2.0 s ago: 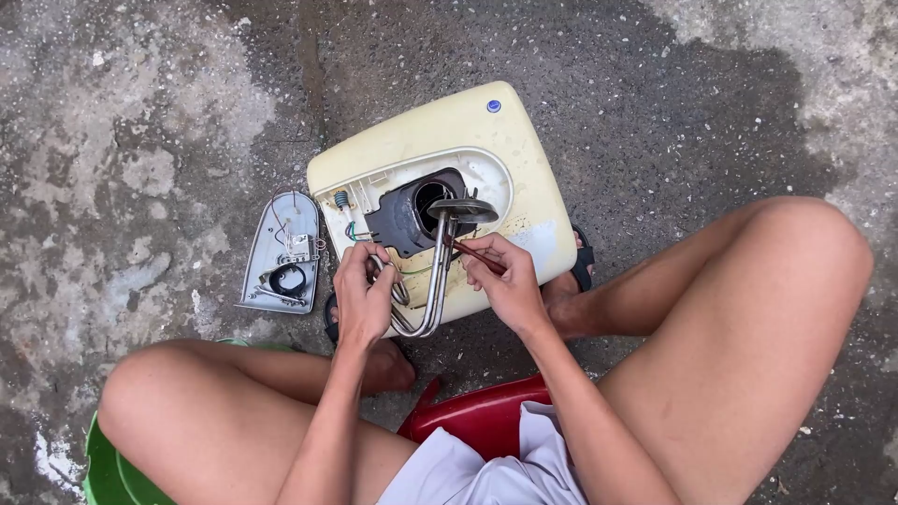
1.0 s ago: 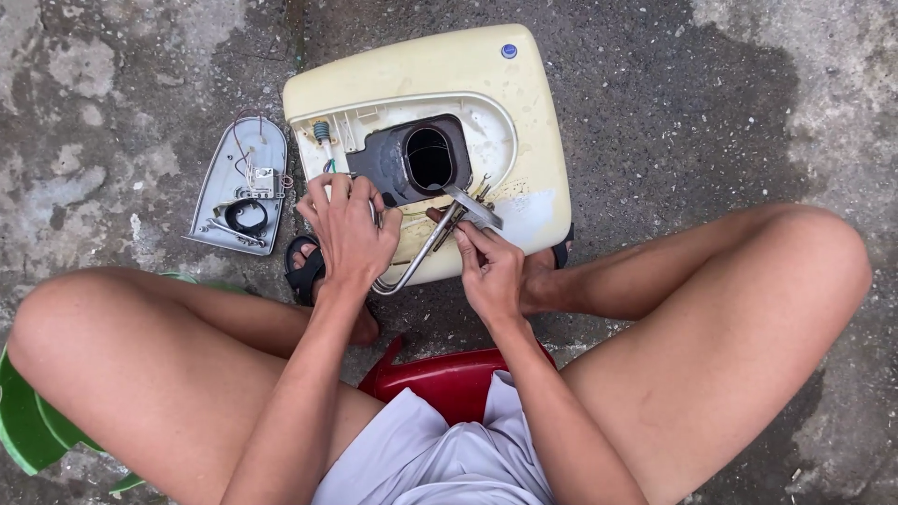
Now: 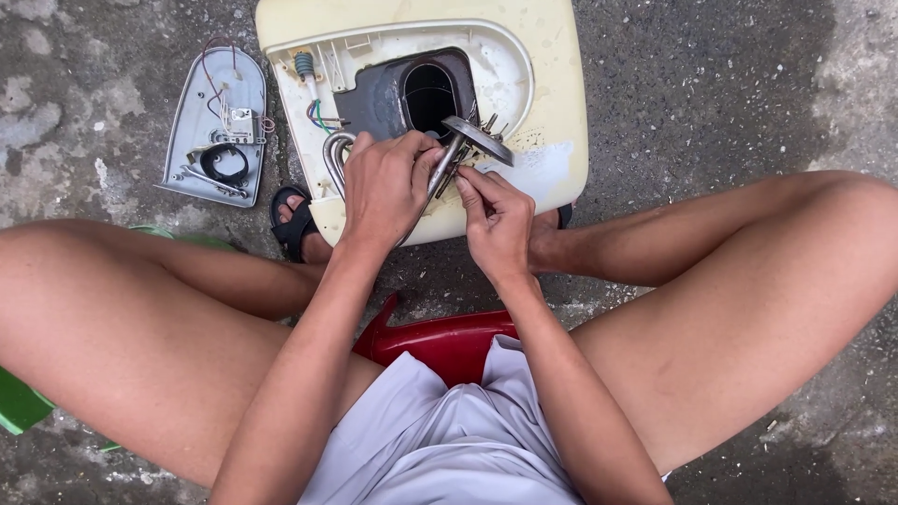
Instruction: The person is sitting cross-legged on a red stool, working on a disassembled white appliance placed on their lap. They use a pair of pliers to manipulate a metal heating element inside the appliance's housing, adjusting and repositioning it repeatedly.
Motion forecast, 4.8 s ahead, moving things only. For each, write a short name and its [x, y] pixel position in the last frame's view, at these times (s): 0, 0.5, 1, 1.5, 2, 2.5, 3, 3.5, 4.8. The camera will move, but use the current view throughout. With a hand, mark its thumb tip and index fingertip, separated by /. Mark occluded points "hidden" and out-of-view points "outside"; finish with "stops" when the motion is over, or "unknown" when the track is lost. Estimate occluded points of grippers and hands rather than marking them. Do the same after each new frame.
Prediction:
metal heating element with oval flange: [436, 174] [432, 171] [433, 163] [442, 158] [444, 132] [447, 125] [435, 127] [434, 127] [447, 120]
thin red-handled tool: [463, 180] [458, 184] [462, 179] [477, 170] [478, 128] [482, 99] [478, 94] [467, 97] [485, 95]
left hand: [438, 151]/[437, 154] [426, 162]/[424, 165] [429, 148]/[426, 156] [437, 140]/[437, 145] [438, 96]/[444, 106] [438, 78]/[446, 90] [434, 88]/[444, 77] [432, 82]/[432, 78] [445, 78]/[457, 58]
right hand: [461, 177]/[452, 166] [451, 179]/[444, 168] [452, 174]/[452, 174] [463, 160]/[459, 162] [475, 122]/[472, 125] [481, 100]/[481, 103] [473, 91]/[472, 95] [470, 94]/[475, 105] [487, 97]/[493, 110]

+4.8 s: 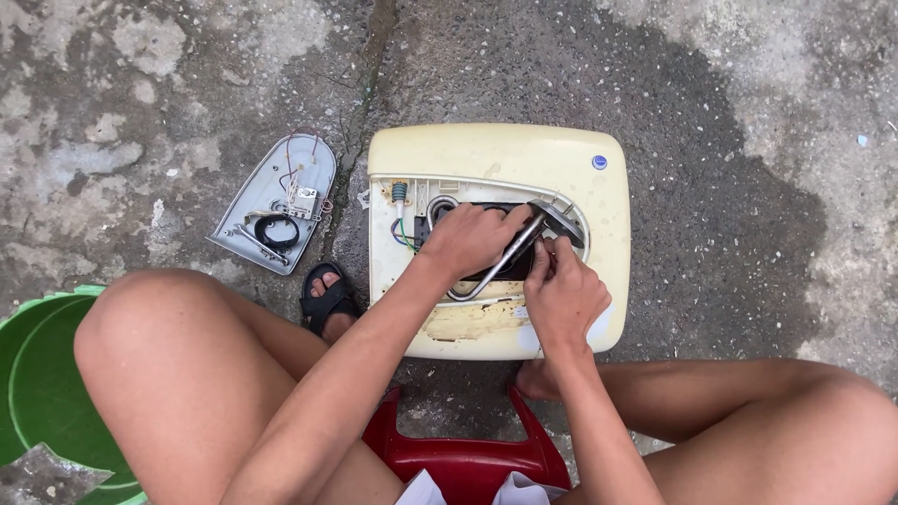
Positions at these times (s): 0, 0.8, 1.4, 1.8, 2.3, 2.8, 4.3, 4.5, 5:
thin red-handled tool: [543, 245] [536, 259] [515, 278] [540, 258] [540, 255] [548, 241] [532, 246] stops
left hand: [512, 225]/[524, 210] [516, 240]/[511, 236] [498, 262]/[489, 256] [523, 238]/[516, 238] [523, 236]/[516, 238] [534, 221]/[538, 220] [525, 259]/[526, 241] [524, 261]/[528, 240] [522, 266]/[531, 238]
right hand: [545, 248]/[547, 258] [534, 266]/[535, 275] [512, 284]/[512, 285] [540, 261]/[540, 260] [542, 261]/[541, 262] [554, 250]/[554, 246] [537, 256]/[536, 254] [537, 255]/[535, 253] [539, 252]/[542, 251]

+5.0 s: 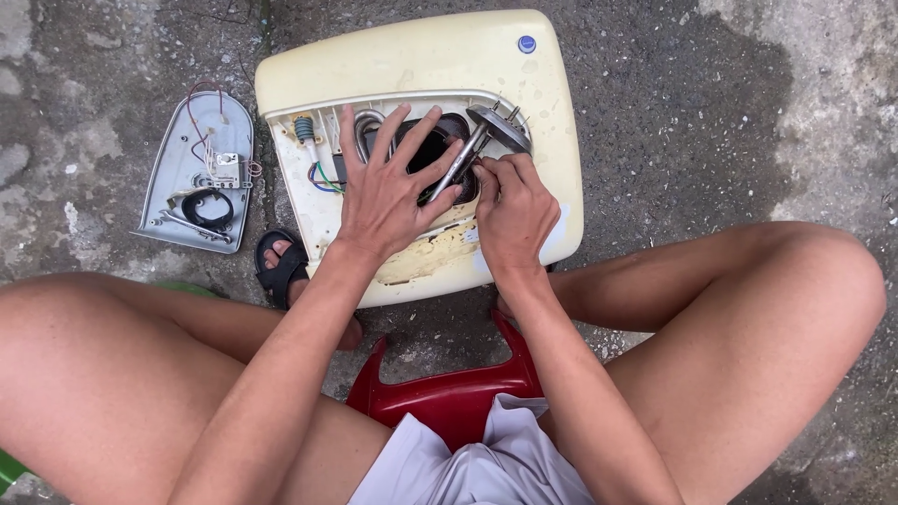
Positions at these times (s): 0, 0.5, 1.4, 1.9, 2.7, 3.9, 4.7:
thin red-handled tool: [476, 164] [488, 172] [489, 189] [489, 189] [474, 205] [470, 179] [474, 183]
left hand: [461, 184]/[466, 151] [467, 178]/[466, 142] [473, 170]/[448, 160] [480, 170]/[449, 161] [477, 197]/[440, 170] [475, 169]/[455, 149] [475, 171]/[445, 152]
right hand: [479, 165]/[482, 164] [480, 183]/[495, 169] [470, 107]/[484, 111] [471, 111]/[487, 114] [471, 108]/[490, 112] stops

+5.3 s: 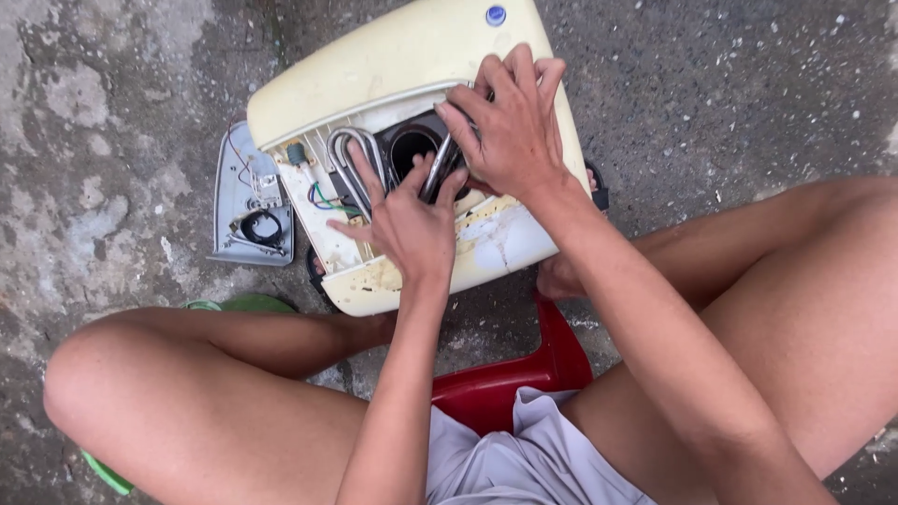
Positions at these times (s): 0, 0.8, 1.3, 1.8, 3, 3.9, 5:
thin red-handled tool: [471, 182] [471, 187] [469, 184] [466, 181] hidden hidden [462, 163]
left hand: [460, 171]/[425, 155] [462, 183]/[435, 167] [460, 145]/[440, 134] [451, 175]/[430, 161] [454, 165]/[440, 144] [450, 169]/[435, 156] [435, 188]/[420, 191]
right hand: [440, 106]/[457, 103] [439, 115]/[462, 116] [439, 114]/[465, 118] [440, 106]/[467, 116] [437, 107]/[466, 116] [436, 106]/[466, 115] [480, 167]/[488, 161]

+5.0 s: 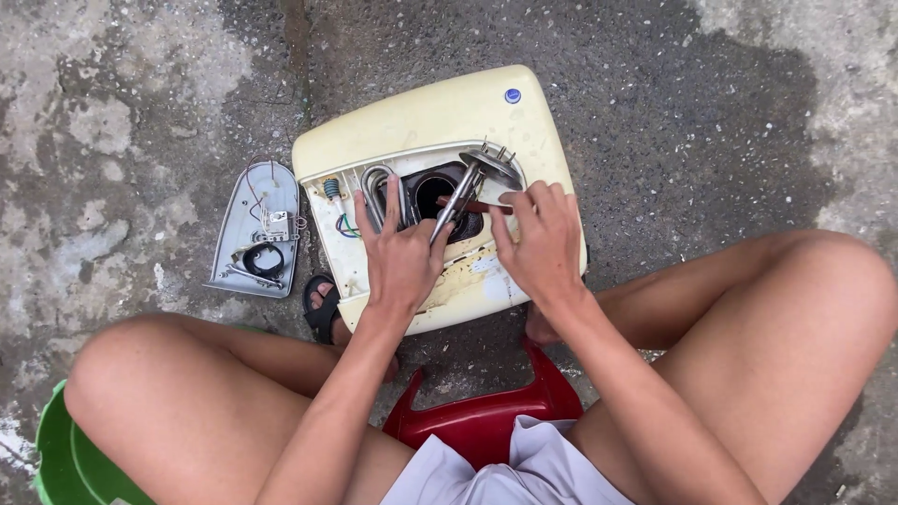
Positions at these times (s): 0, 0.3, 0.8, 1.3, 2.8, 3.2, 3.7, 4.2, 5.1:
metal heating element with oval flange: [446, 215] [446, 214] [426, 221] [428, 226] [452, 245] [455, 241] stops
thin red-handled tool: [477, 206] [476, 208] [464, 219] [454, 223] [479, 247] [454, 259] [467, 256] [477, 256] [485, 246]
left hand: [451, 226]/[437, 228] [454, 227]/[446, 238] [396, 214]/[427, 238] [411, 230]/[424, 255] [438, 231]/[428, 267] [443, 232]/[429, 272] [444, 238]/[431, 280] [446, 242]/[433, 284] [443, 229]/[423, 268]
right hand: [494, 210]/[500, 206] [486, 217]/[492, 212] [479, 242]/[464, 216] [457, 234]/[448, 217] [476, 267]/[471, 249] [479, 266]/[470, 255] [491, 261]/[480, 248] [491, 261]/[481, 248] [494, 254]/[489, 238]

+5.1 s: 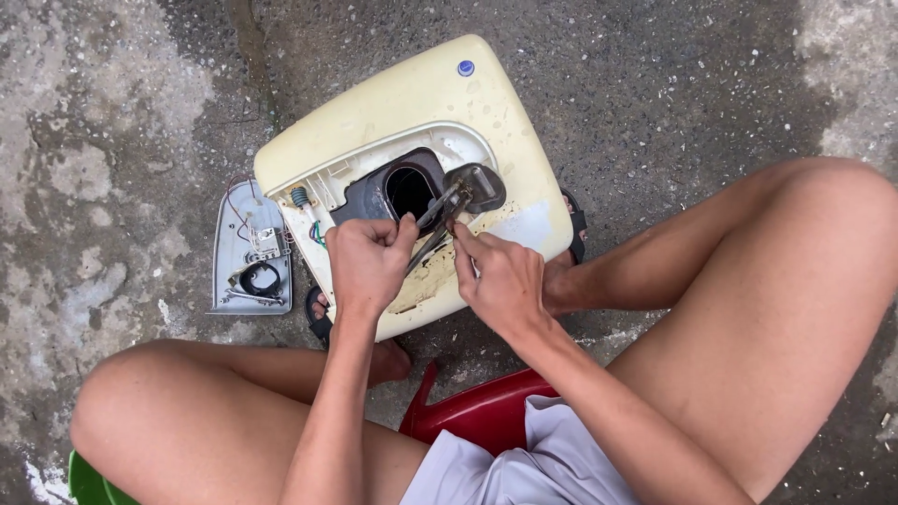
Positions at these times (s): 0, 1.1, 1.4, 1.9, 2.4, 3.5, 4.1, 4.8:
metal heating element with oval flange: [428, 229] [418, 219] [414, 217] [393, 208] [391, 225] [402, 216] stops
thin red-handled tool: [455, 230] [446, 217] [427, 232] [444, 195] [437, 187] [426, 198] [432, 196] [437, 192]
left hand: [407, 221]/[393, 265] [397, 213]/[384, 257] [392, 211]/[381, 254] [404, 214]/[380, 223] [382, 216]/[387, 240] stops
right hand: [464, 237]/[458, 221] [438, 255]/[434, 238] [434, 248]/[432, 227] [444, 215]/[442, 192] [440, 210]/[434, 188] [437, 217]/[436, 196] [444, 212]/[446, 193] [436, 223]/[436, 203]

